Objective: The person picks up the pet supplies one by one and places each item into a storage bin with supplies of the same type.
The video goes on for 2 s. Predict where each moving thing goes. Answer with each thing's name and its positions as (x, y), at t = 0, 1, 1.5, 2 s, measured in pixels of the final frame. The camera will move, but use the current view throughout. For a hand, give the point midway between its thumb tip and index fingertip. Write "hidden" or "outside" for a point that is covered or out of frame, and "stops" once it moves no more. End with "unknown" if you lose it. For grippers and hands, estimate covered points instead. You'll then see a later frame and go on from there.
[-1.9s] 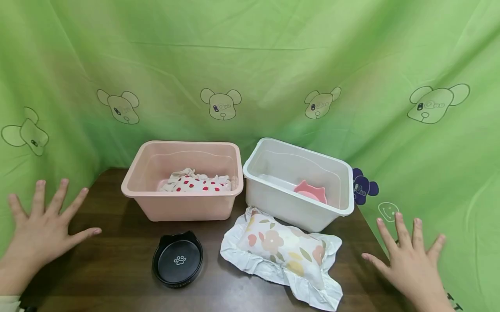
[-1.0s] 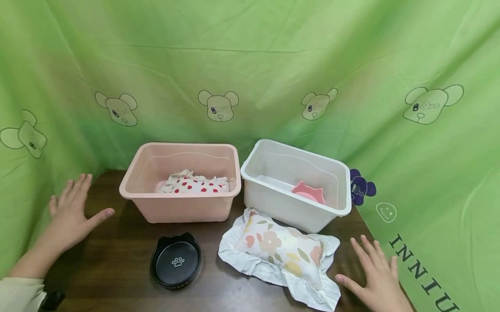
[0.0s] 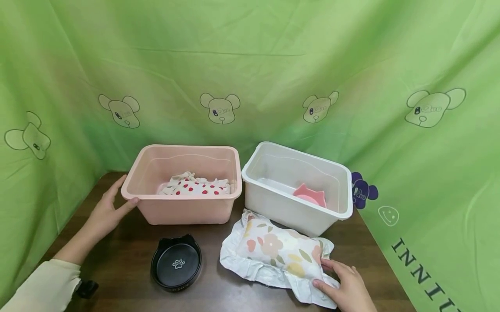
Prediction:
floral pillow with white ruffle: (280, 253) (282, 249) (278, 246) (274, 232)
right hand: (329, 271) (334, 262) (339, 254) (347, 235)

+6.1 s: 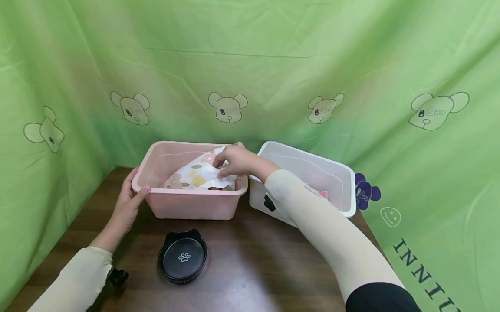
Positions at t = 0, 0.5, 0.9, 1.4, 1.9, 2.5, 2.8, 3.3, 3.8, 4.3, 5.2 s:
right hand: (229, 172) (233, 166) (239, 172) (245, 189) (242, 206) (228, 223) (220, 229) (214, 234) (208, 228) (208, 231) (210, 232)

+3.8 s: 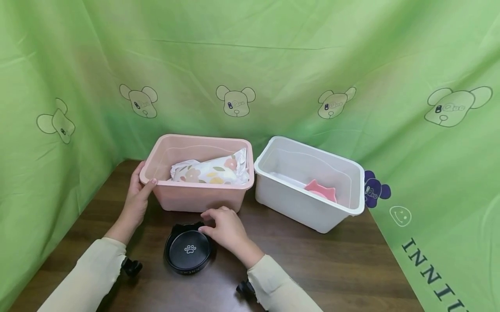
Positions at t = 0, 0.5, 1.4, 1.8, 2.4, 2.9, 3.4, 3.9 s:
black pet bowl with paw print: (189, 249) (189, 249) (192, 253) (193, 253) (203, 247) (212, 239) (230, 223) (255, 193)
right hand: (213, 222) (214, 225) (215, 227) (218, 226) (222, 219) (226, 213) (243, 197) (269, 168)

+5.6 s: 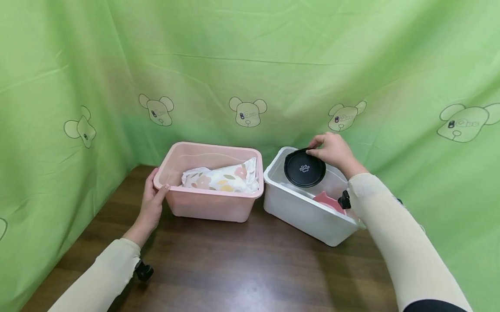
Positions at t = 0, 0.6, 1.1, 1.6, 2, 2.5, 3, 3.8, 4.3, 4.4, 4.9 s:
black pet bowl with paw print: (305, 168) (301, 178) (299, 184) (299, 185) stops
right hand: (322, 150) (319, 162) (315, 169) (314, 173) (312, 175) (311, 174) (311, 166) (325, 156) (335, 158) (338, 158) (347, 171)

